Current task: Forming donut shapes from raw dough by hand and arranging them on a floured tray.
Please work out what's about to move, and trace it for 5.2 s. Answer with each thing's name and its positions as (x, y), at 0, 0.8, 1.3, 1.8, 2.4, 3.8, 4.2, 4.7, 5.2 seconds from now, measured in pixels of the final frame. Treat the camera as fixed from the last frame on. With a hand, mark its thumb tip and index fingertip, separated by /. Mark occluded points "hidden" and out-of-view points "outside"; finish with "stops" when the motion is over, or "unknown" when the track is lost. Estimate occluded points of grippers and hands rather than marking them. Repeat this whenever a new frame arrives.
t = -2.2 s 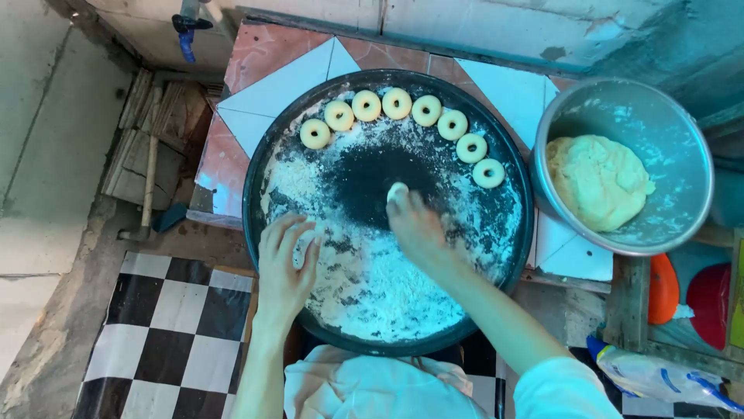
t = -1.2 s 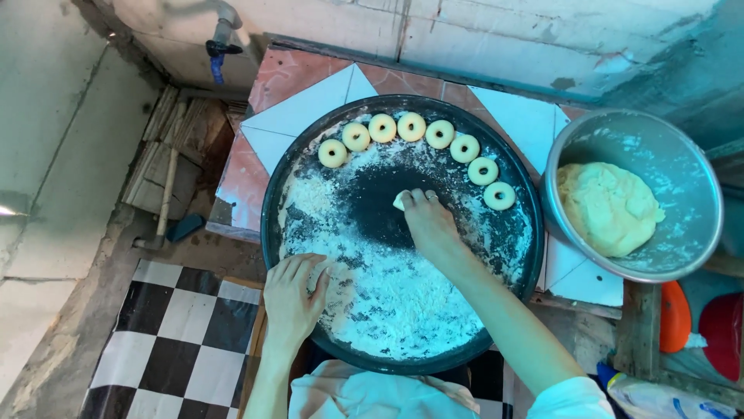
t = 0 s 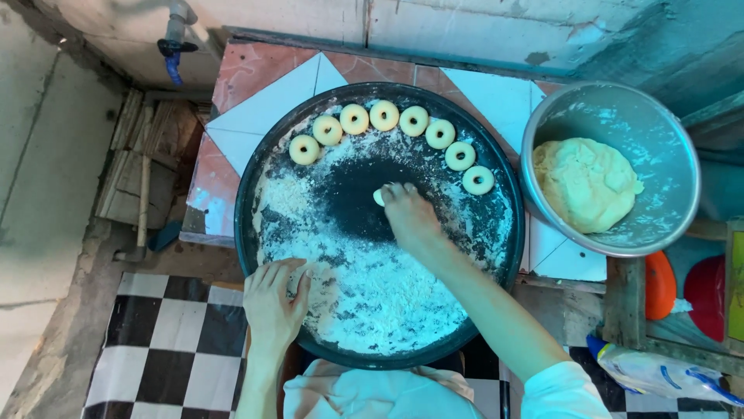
small piece of dough: (381, 197) (372, 196) (375, 214) (374, 214) (374, 213) (378, 186) (383, 207) (372, 188) (386, 207)
right hand: (403, 215)/(388, 188) (381, 191)/(380, 187) (386, 210)/(381, 188) (365, 164)/(363, 171) (380, 208)/(377, 199) (385, 158)/(386, 172) (395, 225)/(392, 217) (379, 158)/(383, 166) (390, 228)/(385, 210)

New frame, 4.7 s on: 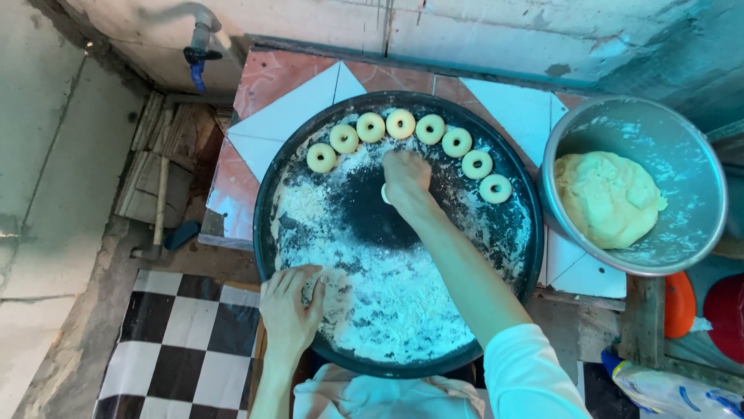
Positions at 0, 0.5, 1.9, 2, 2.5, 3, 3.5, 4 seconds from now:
small piece of dough: (386, 193) (401, 212) (383, 201) (378, 202) (395, 221) (393, 210) (398, 221) (393, 203)
right hand: (394, 163)/(397, 172) (404, 234)/(399, 215) (382, 198)/(388, 159) (380, 173)/(381, 174) (416, 231)/(406, 208) (400, 196)/(405, 193) (412, 236)/(408, 221) (404, 184)/(402, 178)

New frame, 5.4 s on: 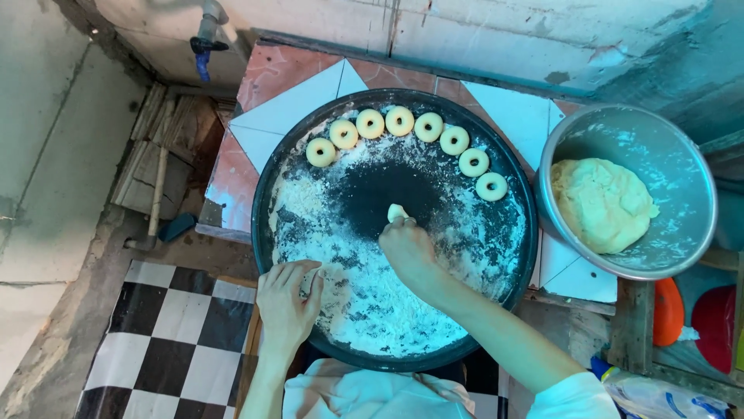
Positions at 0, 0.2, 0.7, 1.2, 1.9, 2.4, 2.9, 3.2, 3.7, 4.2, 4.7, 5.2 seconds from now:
small piece of dough: (396, 213) (397, 216) (395, 220) (394, 223) (384, 203) (394, 205) (385, 205) (386, 208) (389, 213) (392, 218) (380, 200) (399, 223)
right hand: (400, 233)/(400, 229) (396, 231)/(408, 185) (392, 182)/(391, 179) (401, 230)/(404, 188) (380, 217)/(381, 201) (389, 207)/(401, 177) (382, 222)/(388, 199) (404, 232)/(397, 223) (378, 182)/(374, 184) (399, 231)/(397, 226) (383, 179)/(381, 196) (412, 230)/(409, 222)

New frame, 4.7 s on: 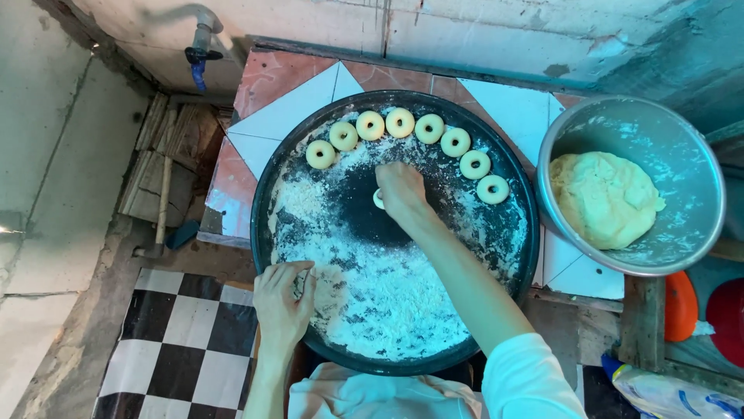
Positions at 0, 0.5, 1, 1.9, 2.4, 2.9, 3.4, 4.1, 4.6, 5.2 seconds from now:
small piece of dough: (380, 199) (400, 222) (383, 188) (391, 196) (377, 242) (363, 210) (423, 226) (416, 215) (405, 203) (404, 212)
right hand: (383, 177)/(381, 194) (413, 229)/(410, 221) (394, 189)/(386, 173) (395, 172)/(390, 184) (385, 254)/(382, 245) (351, 226)/(360, 206) (428, 243)/(436, 226) (427, 231)/(426, 217) (404, 195)/(408, 186) (409, 214)/(413, 177)

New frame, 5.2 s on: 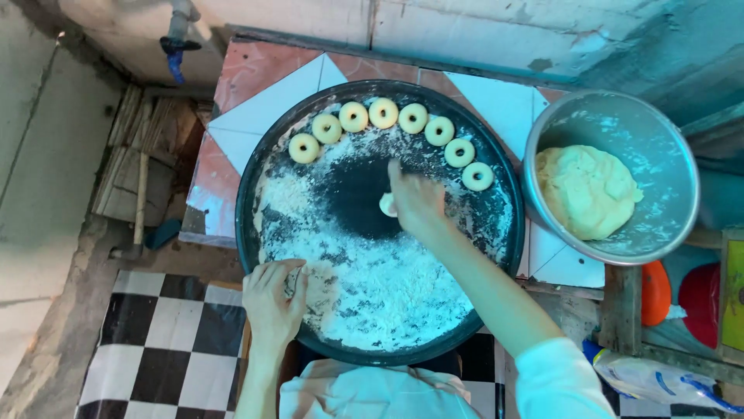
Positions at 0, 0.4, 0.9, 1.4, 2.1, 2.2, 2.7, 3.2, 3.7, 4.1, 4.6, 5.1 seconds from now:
small piece of dough: (388, 205) (384, 185) (392, 206) (383, 188) (378, 188) (375, 185) (385, 207) (373, 189) (386, 199) (375, 183) (386, 193) (384, 184)
right hand: (393, 207)/(397, 170) (393, 179)/(392, 172) (392, 214)/(402, 164) (388, 200)/(383, 189) (380, 177)/(381, 172) (384, 189)/(383, 180) (384, 214)/(394, 208) (379, 191)/(383, 184) (388, 201)/(397, 155) (373, 180)/(375, 181) (396, 202)/(400, 152) (391, 197)/(392, 180)

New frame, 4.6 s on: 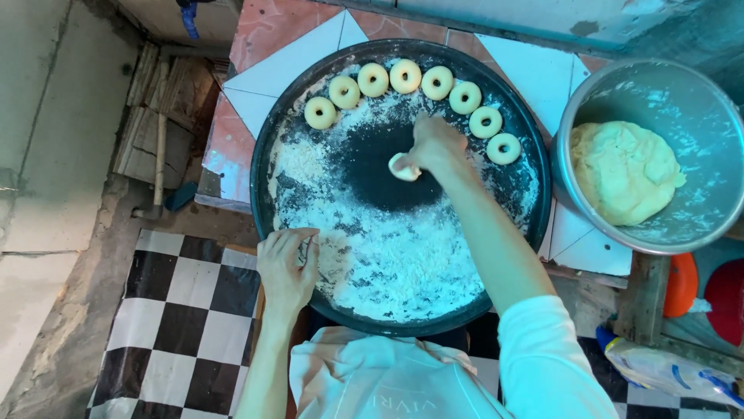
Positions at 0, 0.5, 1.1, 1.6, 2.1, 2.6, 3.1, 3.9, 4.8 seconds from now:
small piece of dough: (403, 166) (402, 158) (403, 150) (397, 179) (387, 152) (402, 197) (396, 153) (405, 165) (403, 177)
right hand: (414, 176)/(420, 123) (408, 172)/(410, 153) (412, 135)/(416, 127) (401, 191)/(399, 190) (395, 120)/(387, 138) (398, 203)/(403, 213) (401, 147)/(404, 139) (402, 169)/(417, 118) (401, 185)/(416, 135)

